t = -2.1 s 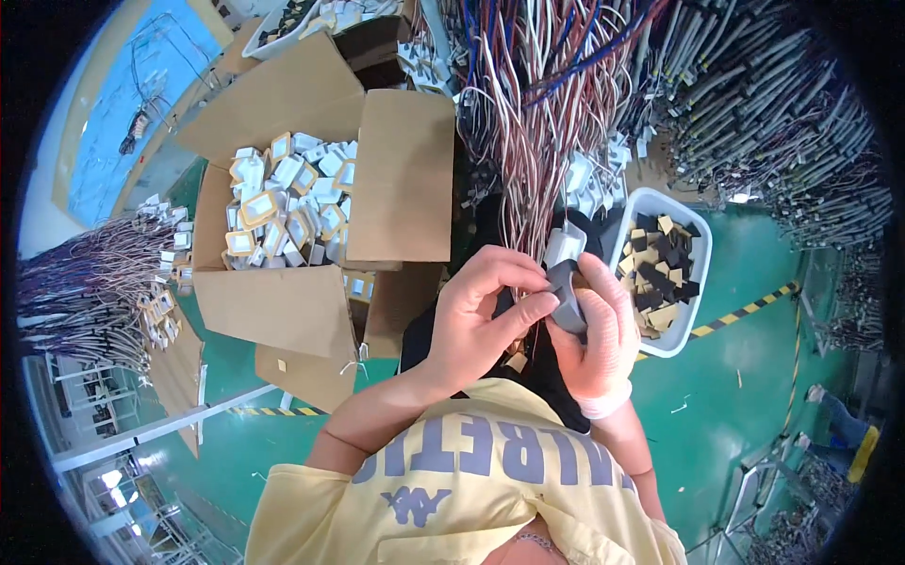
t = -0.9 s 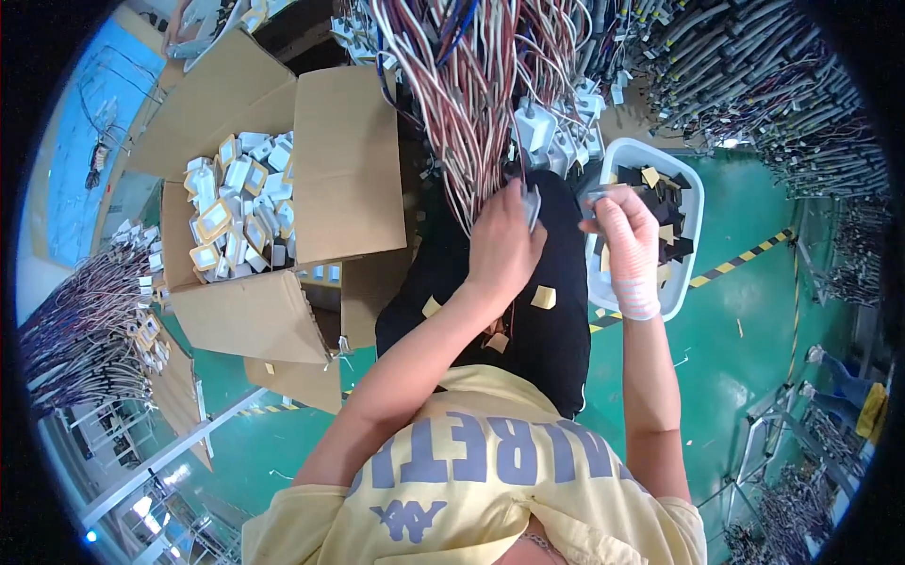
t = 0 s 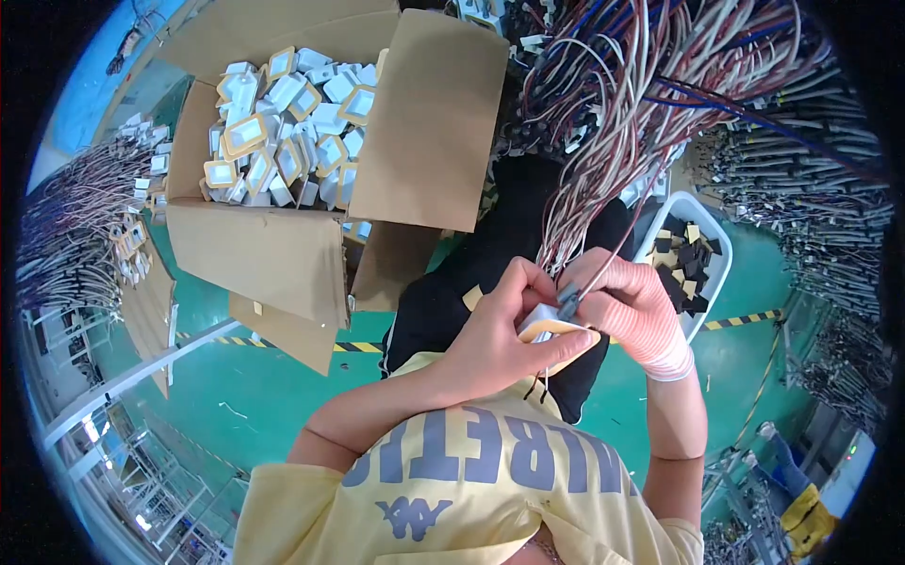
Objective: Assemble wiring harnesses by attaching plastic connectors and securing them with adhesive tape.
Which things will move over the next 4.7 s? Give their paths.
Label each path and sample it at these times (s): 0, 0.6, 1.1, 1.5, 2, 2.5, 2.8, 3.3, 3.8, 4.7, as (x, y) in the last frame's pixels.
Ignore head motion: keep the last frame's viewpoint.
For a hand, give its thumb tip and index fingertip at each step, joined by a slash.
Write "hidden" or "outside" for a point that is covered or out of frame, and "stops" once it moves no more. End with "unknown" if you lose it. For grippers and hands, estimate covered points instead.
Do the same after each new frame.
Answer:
gray tape roll: (573, 299) (598, 308) (569, 279) (557, 284) (592, 319) (550, 262) (574, 285) (580, 272) (607, 318) hidden
white plastic cover with tan rim: (556, 333) (539, 328) (540, 324) (549, 343) (533, 313) (541, 330) (532, 334) (562, 338) (553, 305) (592, 304)
red and white wire pair: (608, 264) (601, 255) (634, 213) (619, 268) (610, 268) (609, 250) (624, 264) (643, 276) (644, 278) (640, 256)
left hand: (579, 343)/(551, 302) (567, 330)/(558, 304) (572, 332)/(558, 298) (573, 362)/(569, 338) (568, 335)/(551, 308) (565, 328)/(548, 299) (560, 318)/(554, 315) (580, 343)/(576, 327) (565, 302)/(561, 286) (584, 283)/(585, 281)
right hand: (585, 309)/(579, 306) (586, 341)/(582, 276) (564, 287)/(583, 266) (566, 318)/(574, 271) (577, 335)/(605, 318) (627, 281)/(642, 258) (573, 298)/(585, 282) (604, 323)/(624, 232) (593, 319)/(591, 306) (599, 322)/(607, 291)

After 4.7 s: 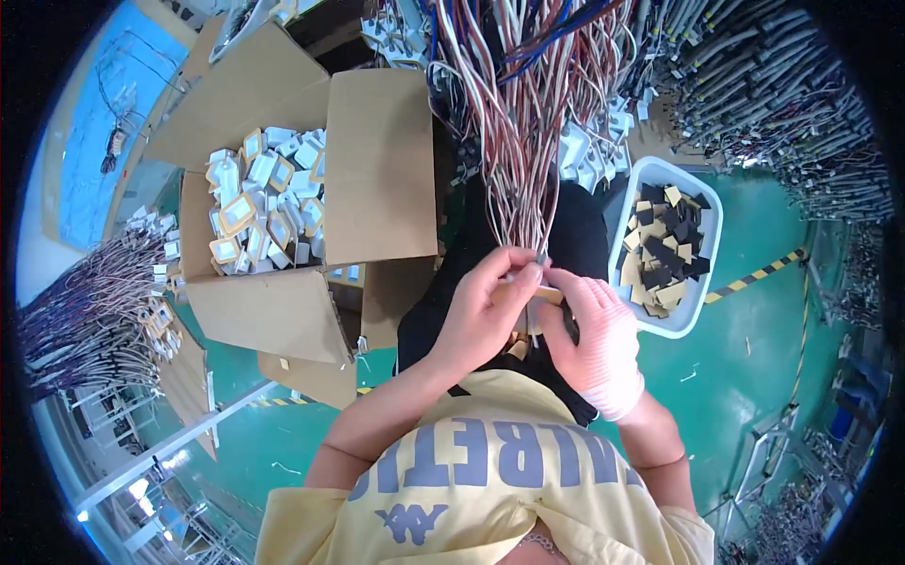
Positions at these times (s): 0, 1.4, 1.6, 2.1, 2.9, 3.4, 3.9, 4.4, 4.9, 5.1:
gray tape roll: hidden (662, 248) (610, 313) (624, 280) (612, 271) (527, 319) (560, 310) hidden hidden hidden
white plastic cover with tan rim: (537, 291) (565, 152) stops
white plastic cover with tan rim: hidden hidden hidden hidden hidden hidden hidden (299, 171) (506, 319) (513, 335)
red and white wire pair: hidden (651, 173) (584, 251) (577, 268) (548, 276) (548, 269) (602, 241) (614, 276) (606, 292) (637, 314)
bundle of red and white wires: (519, 127) (490, 132) (496, 151) (509, 162) stops
left hand: (531, 274)/(536, 272) (522, 164)/(523, 164) (507, 158)/(486, 131) (490, 339)/(502, 356) (475, 332)/(494, 347) (498, 333)/(500, 321) (429, 244)/(435, 233) (291, 180)/(281, 178) (518, 347)/(516, 278) (531, 367)/(525, 301)
right hand: (556, 307)/(555, 275) (658, 228)/(649, 235) (577, 325)/(573, 323) (634, 237)/(609, 246) (617, 245)/(604, 237) (525, 293)/(518, 298) (560, 282)/(546, 289) (566, 328)/(558, 327) (541, 343)/(534, 340) (569, 357)/(562, 355)

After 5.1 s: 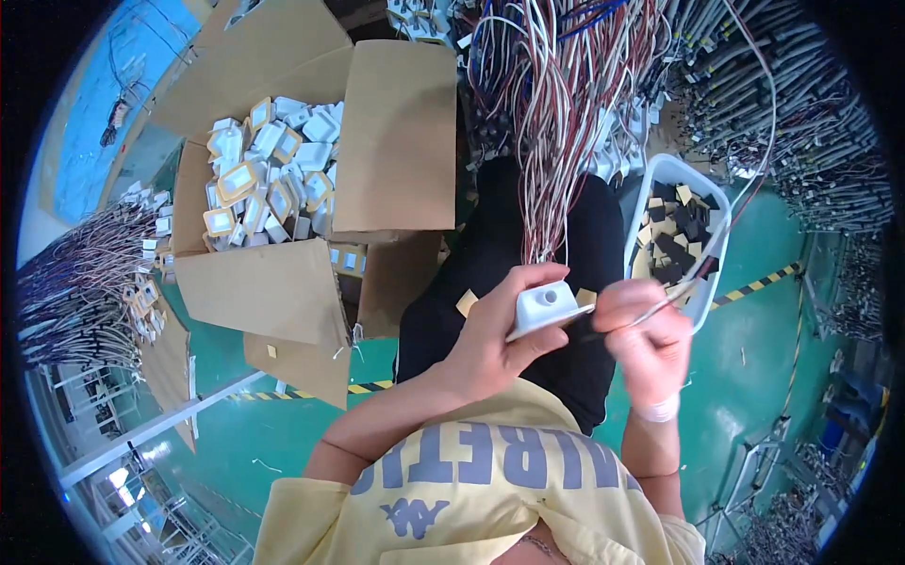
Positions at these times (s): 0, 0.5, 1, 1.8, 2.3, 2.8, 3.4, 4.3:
gray tape roll: hidden hidden hidden hidden hidden hidden (598, 372) (573, 339)
white plastic cover with tan rim: (547, 309) (555, 342) (553, 338) (542, 329) (553, 338) (586, 296) (561, 252) (581, 237)
red and white wire pair: (682, 287) (642, 265) (637, 257) (637, 278) (640, 238) (592, 244) (580, 292) (585, 278)
left hand: (569, 344)/(559, 275) (583, 382)/(565, 297) (584, 372)/(563, 289) (569, 352)/(555, 297) (554, 304)/(582, 304) (578, 314)/(588, 283) (509, 202)/(555, 195) (543, 332)/(547, 308)
right hand: (609, 335)/(602, 333) (586, 321)/(594, 318) (575, 312)/(574, 308) (568, 310)/(568, 307) (608, 272)/(604, 274) (583, 318)/(594, 305) (586, 355)/(572, 364) (578, 293)/(559, 304)

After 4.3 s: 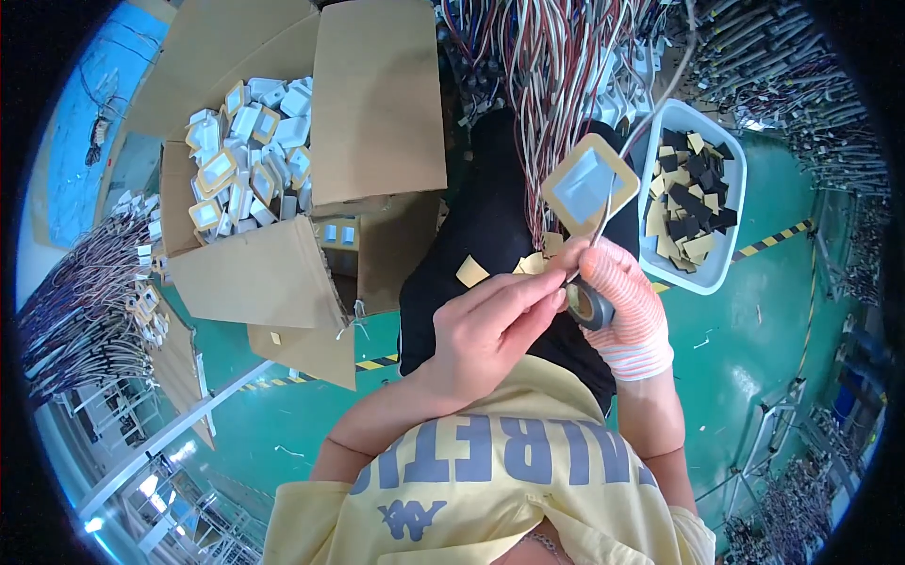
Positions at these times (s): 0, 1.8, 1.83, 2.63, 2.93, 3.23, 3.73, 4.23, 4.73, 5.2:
gray tape roll: (588, 304) (620, 286) (624, 283) (618, 261) (646, 262) (670, 263) (700, 265) (646, 321) (639, 314) (633, 308)
white plastic cover with tan rim: (590, 185) (651, 191) (652, 197) (615, 206) (620, 112) (592, 117) (614, 135) (604, 161) (627, 169) (660, 184)
red and white wire pair: (598, 233) (588, 254) (585, 260) (571, 248) (568, 187) (574, 182) (610, 213) (609, 235) (624, 248) (639, 253)
black adhesive foam pad: hidden hidden hidden hidden hidden (652, 199) (663, 274) (609, 281) (620, 280) (618, 269)
left hand: (553, 297)/(556, 269) (541, 301)/(545, 193) (538, 307)/(545, 197) (548, 271)/(547, 263) (529, 250)/(534, 256) (544, 237)/(555, 242) (589, 263)/(609, 253) (593, 287)/(611, 294) (600, 294)/(615, 290) (607, 307)/(608, 297)
right hand: (590, 251)/(569, 264) (604, 239)/(595, 257) (612, 236)/(601, 254) (592, 236)/(587, 246) (628, 185)/(610, 167) (649, 216)/(648, 200) (669, 266)/(669, 259) (619, 310)/(627, 302) (610, 302)/(612, 297) (604, 295)/(612, 290)

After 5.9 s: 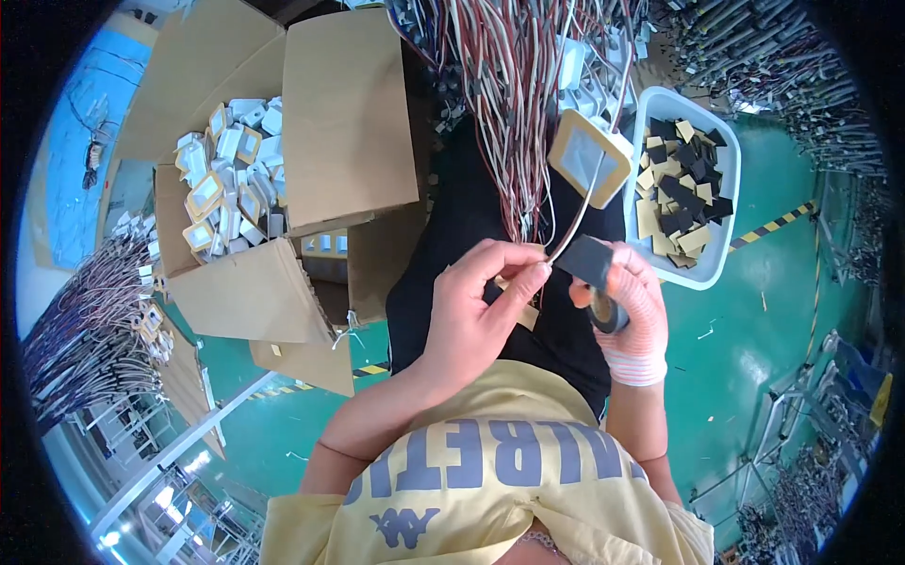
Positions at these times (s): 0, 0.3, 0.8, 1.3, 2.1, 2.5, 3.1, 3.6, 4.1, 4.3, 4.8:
gray tape roll: (607, 309) (581, 301) (581, 312) (585, 318) (603, 377) (609, 372) (598, 336) (600, 344) (601, 351) (560, 390) (535, 380)
white plastic cover with tan rim: (590, 158) (569, 157) (592, 164) (603, 177) (589, 239) (571, 334) (541, 386) (539, 383) (512, 314) (509, 288) (490, 278)
red and white wire pair: (574, 229) (572, 223) (579, 229) (598, 240) (607, 282) (573, 260) (572, 298) (626, 316) (533, 217) (515, 303) (503, 298)
black adhesive foam pad: (584, 261) (555, 255) (558, 263) (571, 278) (596, 328) (571, 332) (538, 382) (546, 360) (508, 263) (496, 239) (468, 237)
left hand: (538, 274)/(536, 267) (546, 286)/(526, 257) (544, 283)/(545, 264) (559, 315)/(556, 285) (569, 221)/(589, 146) (570, 302)/(588, 270) (508, 376)/(564, 354) (491, 384)/(561, 348) (423, 273)/(537, 266) (409, 250)/(525, 231) (384, 244)/(486, 215)
right hand: (621, 269)/(594, 273) (589, 258)/(572, 264) (588, 277)/(578, 271) (570, 281)/(559, 271) (609, 337)/(579, 338) (594, 351)/(605, 342) (551, 346)/(559, 348) (574, 341)/(580, 351) (588, 313)/(574, 296) (544, 348)/(525, 349) (529, 347)/(514, 341)

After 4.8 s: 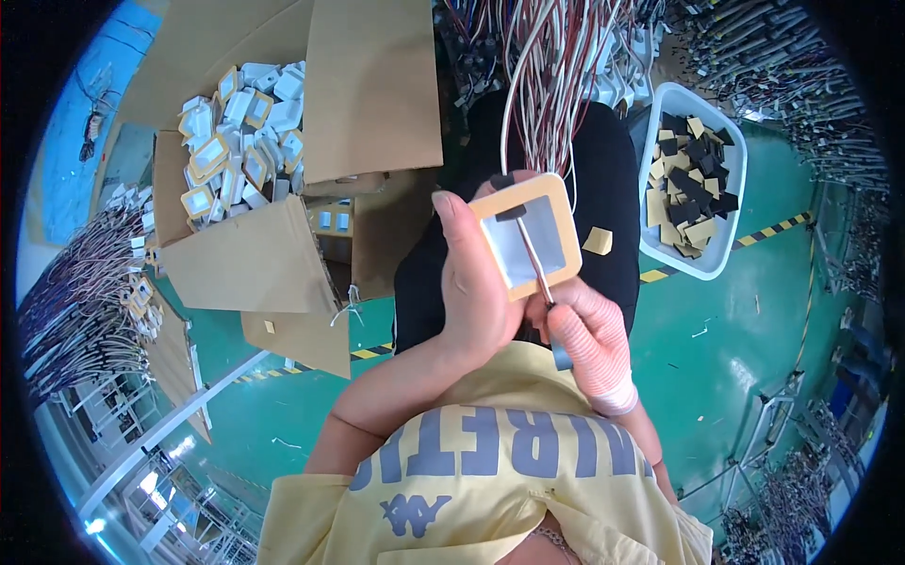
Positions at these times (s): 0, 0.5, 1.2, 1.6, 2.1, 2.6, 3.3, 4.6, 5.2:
gray tape roll: (560, 349) (612, 312) (586, 304) (602, 291) (623, 282) (616, 281) (629, 316) (589, 277) (633, 277)
white plastic cover with tan rim: (525, 237) (556, 274) (526, 256) (559, 273) (553, 287) (564, 306) (554, 317) (563, 321) (548, 282)
red and white wire pair: (534, 260) (589, 211) (546, 181) (589, 202) (600, 230) (633, 248) (631, 251) (647, 265) (623, 223)
black adhesive foam pad: (505, 195) (567, 253) (527, 228) (566, 249) (568, 268) (588, 284) (580, 291) hidden hidden
left hand: (421, 192)/(519, 177) (589, 304)/(593, 284) (562, 254)/(552, 247) (562, 351)/(564, 219) (572, 327)/(560, 250) (568, 325)/(556, 258) (565, 323)/(560, 287) (580, 359)/(560, 299) (576, 306)/(562, 258)
right hand: (558, 312)/(537, 310) (697, 283)/(604, 241) (575, 326)/(578, 282) (607, 296)/(603, 285) (623, 282)/(619, 281) (600, 287)/(595, 283) (610, 344)/(603, 288) (583, 308)/(598, 270) (616, 303)/(631, 277)

